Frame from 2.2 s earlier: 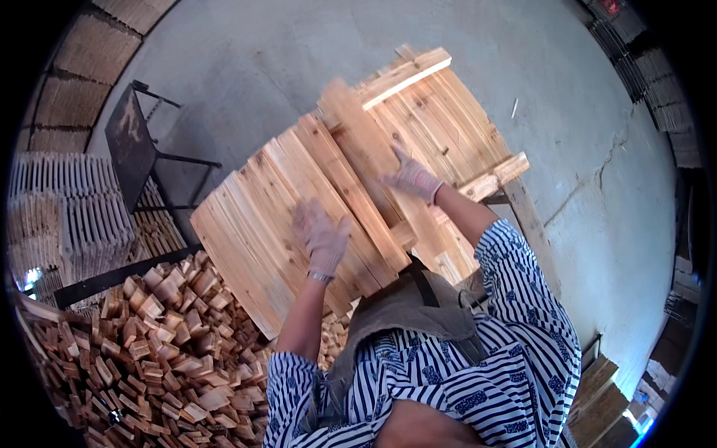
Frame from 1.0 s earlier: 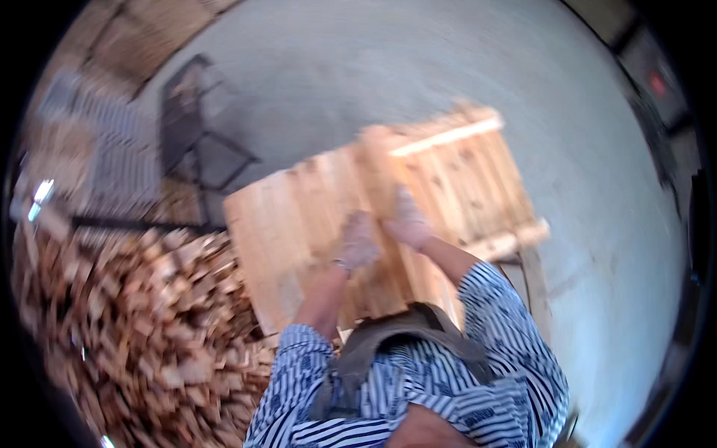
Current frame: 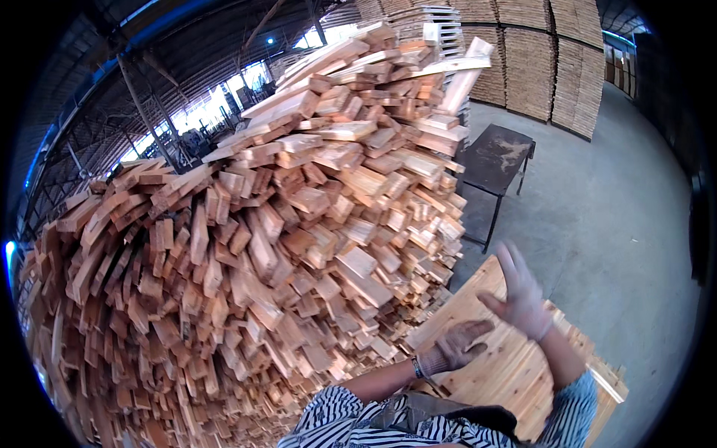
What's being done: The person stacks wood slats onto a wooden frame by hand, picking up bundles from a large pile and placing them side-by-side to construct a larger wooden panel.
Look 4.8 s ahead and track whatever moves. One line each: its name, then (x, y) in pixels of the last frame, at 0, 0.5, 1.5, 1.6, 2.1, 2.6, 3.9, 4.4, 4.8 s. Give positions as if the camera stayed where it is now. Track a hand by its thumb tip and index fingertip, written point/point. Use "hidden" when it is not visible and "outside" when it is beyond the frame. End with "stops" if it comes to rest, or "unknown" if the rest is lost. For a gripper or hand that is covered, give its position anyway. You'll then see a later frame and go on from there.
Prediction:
bundle of wooden slats: (255, 139) (233, 144) (236, 148) (246, 151) (266, 176) (283, 168) (502, 269) (555, 334) (559, 394)
small bundle of wooden slats: (181, 186) (181, 186) (181, 186) (181, 186) (181, 186) (257, 223) (435, 250) (507, 299) (498, 344)
left hand: (480, 348)/(489, 325) (384, 308)/(386, 289) (381, 311)/(380, 290) (376, 304)/(375, 276) (216, 314)/(225, 285) (210, 204)/(248, 185) (481, 351)/(479, 316) (521, 326)/(523, 304) (522, 348)/(519, 320)
right hand: (487, 298)/(503, 247) (288, 175)/(240, 134) (281, 157)/(238, 146) (305, 157)/(254, 141) (391, 210)/(291, 181) (385, 99)/(316, 89) (480, 356)/(524, 310) (525, 348)/(555, 323) (541, 392)/(564, 393)

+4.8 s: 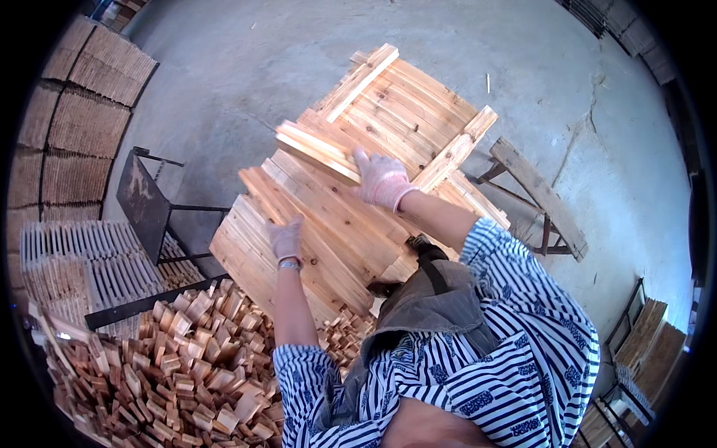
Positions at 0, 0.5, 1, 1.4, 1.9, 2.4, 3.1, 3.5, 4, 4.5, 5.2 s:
bundle of wooden slats: (358, 168) (377, 136) (384, 130) (392, 138) (407, 115) (422, 90) (389, 121) hidden hidden hidden hidden
small bundle of wooden slats: (300, 237) (307, 235) (303, 238) (307, 244) (316, 239) (316, 236) hidden hidden hidden hidden hidden
bundle of wooden slats: hidden hidden hidden hidden hidden hidden (92, 437) (92, 437) (98, 442) hidden (124, 380)
left hand: (301, 214)/(271, 217) (329, 243)/(287, 238) (326, 245)/(285, 239) (320, 238)/(284, 235) (349, 239)/(318, 230) (373, 240)/(339, 223) (331, 250)/(315, 237) (243, 398)/(223, 396) (250, 399)/(229, 404) (247, 401)/(227, 403) (148, 386)/(138, 352)
right hand: (355, 191)/(363, 151) (377, 133)/(380, 123) (385, 143)/(376, 116) (372, 148)/(378, 122) (408, 114)/(410, 110) (413, 113)/(414, 86) (310, 216)/(279, 184) unknown

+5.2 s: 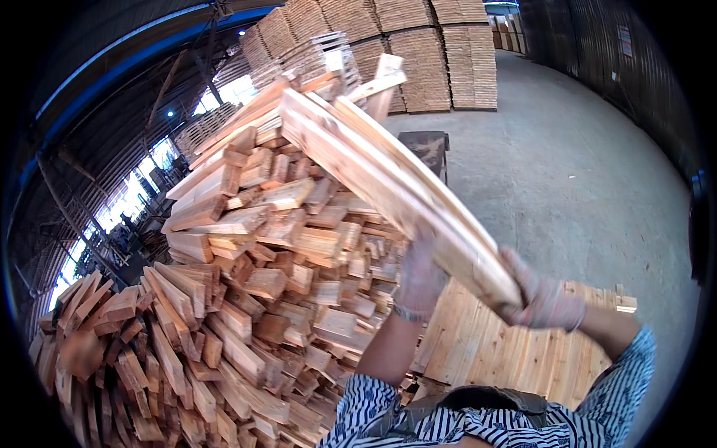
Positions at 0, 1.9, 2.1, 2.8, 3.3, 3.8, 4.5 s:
bundle of wooden slats: (398, 196) (612, 349) (609, 347) (628, 343) (623, 340) hidden hidden
bundle of wooden slats: (213, 168) (213, 168) (213, 168) (213, 168) (213, 168) (213, 168) (211, 185)
left hand: (431, 235)/(444, 220) (510, 382)/(505, 341) (512, 381)/(505, 340) (514, 381)/(505, 339) (529, 382)/(523, 344) (498, 362)/(489, 345) (437, 354)/(431, 337)
right hand: (504, 313)/(510, 253) (618, 337)/(621, 339) (606, 346)/(619, 333) (624, 342)/(630, 330) (615, 340)/(628, 327) (461, 275)/(449, 207) (223, 197)/(209, 141)

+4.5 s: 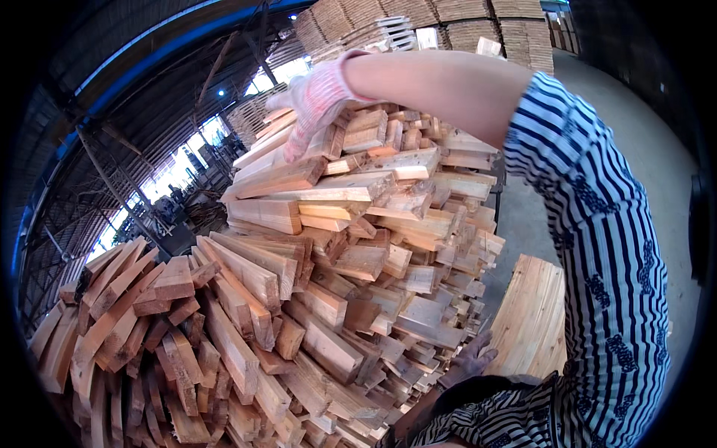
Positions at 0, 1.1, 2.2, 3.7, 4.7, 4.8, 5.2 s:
bundle of wooden slats: (286, 146) (288, 155) (463, 151) (583, 293) hidden hidden hidden
left hand: (493, 351)/(488, 333) (476, 355)/(469, 339) (403, 245)/(460, 167) (576, 337)/(574, 321) (593, 353)/(587, 349) (594, 355)/(588, 351) (572, 363)/(576, 353)
right hand: (303, 157)/(285, 100) (377, 148)/(304, 132) (593, 203)/(514, 125) (586, 334)/(592, 308) unknown

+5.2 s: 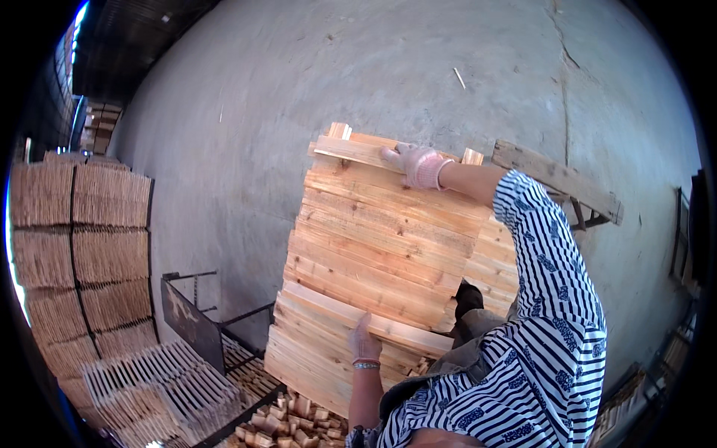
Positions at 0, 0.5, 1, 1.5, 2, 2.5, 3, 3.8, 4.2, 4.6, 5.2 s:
bundle of wooden slats: (390, 157) (408, 150) (402, 142) (399, 154) stops
bundle of narrow wooden strips: (364, 321) (364, 325) (366, 326) (369, 312) (374, 315) (475, 258) (472, 260) (483, 253) (485, 244) (515, 185) (443, 181)
narrow wooden strip: hidden hidden hidden hidden (353, 325) (333, 403) (344, 409) (409, 420) (424, 408) (422, 387) (416, 374)
left hand: (376, 322)/(367, 312) (375, 326)/(367, 316) (374, 327)/(366, 318) (383, 315)/(368, 303) (383, 339)/(378, 324) (327, 395)/(335, 388) (325, 411)/(332, 402) (399, 422)/(398, 418) (420, 405)/(424, 399) (417, 378)/(417, 365) (413, 368)/(411, 359)
right hand: (403, 176)/(387, 147) (393, 145)/(393, 128) (404, 137)/(414, 136) (372, 233)/(369, 204) (371, 329)/(378, 304) (474, 242)/(471, 240) (469, 235)/(465, 236) (476, 225)/(471, 229) (481, 216)/(475, 225) (507, 145)/(505, 166) (414, 148)/(421, 162)

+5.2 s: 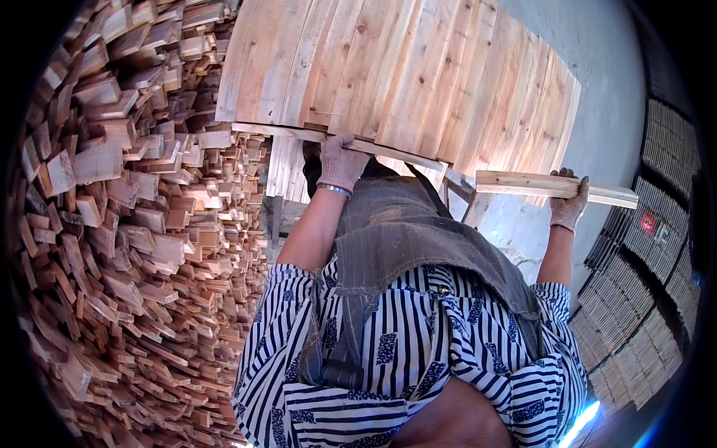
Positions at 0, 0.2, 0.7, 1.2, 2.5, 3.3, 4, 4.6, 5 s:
bundle of narrow wooden strips: (557, 187) (563, 181) (537, 111) (503, 94) (275, 37) (231, 94) (172, 46) (332, 9) outside
narrow wooden strip: (338, 141) (332, 145) (318, 136) (339, 132) hidden hidden hidden hidden hidden
pale narrow wooden strip: hidden hidden hidden hidden hidden hidden hidden (368, 9) (483, 31)
left hand: (350, 136)/(357, 129) (344, 139)/(350, 131) (327, 126)/(330, 122) (314, 135)/(315, 129) (313, 90)/(286, 44) (258, 99)/(268, 84) (264, 99)/(261, 70) (368, 84)/(364, 52) (397, 7)/outside
right hand: (587, 179)/(576, 178) (588, 167)/(579, 164) (525, 113)/(519, 105) (492, 120)/(493, 106) (272, 124)/(248, 45) unknown

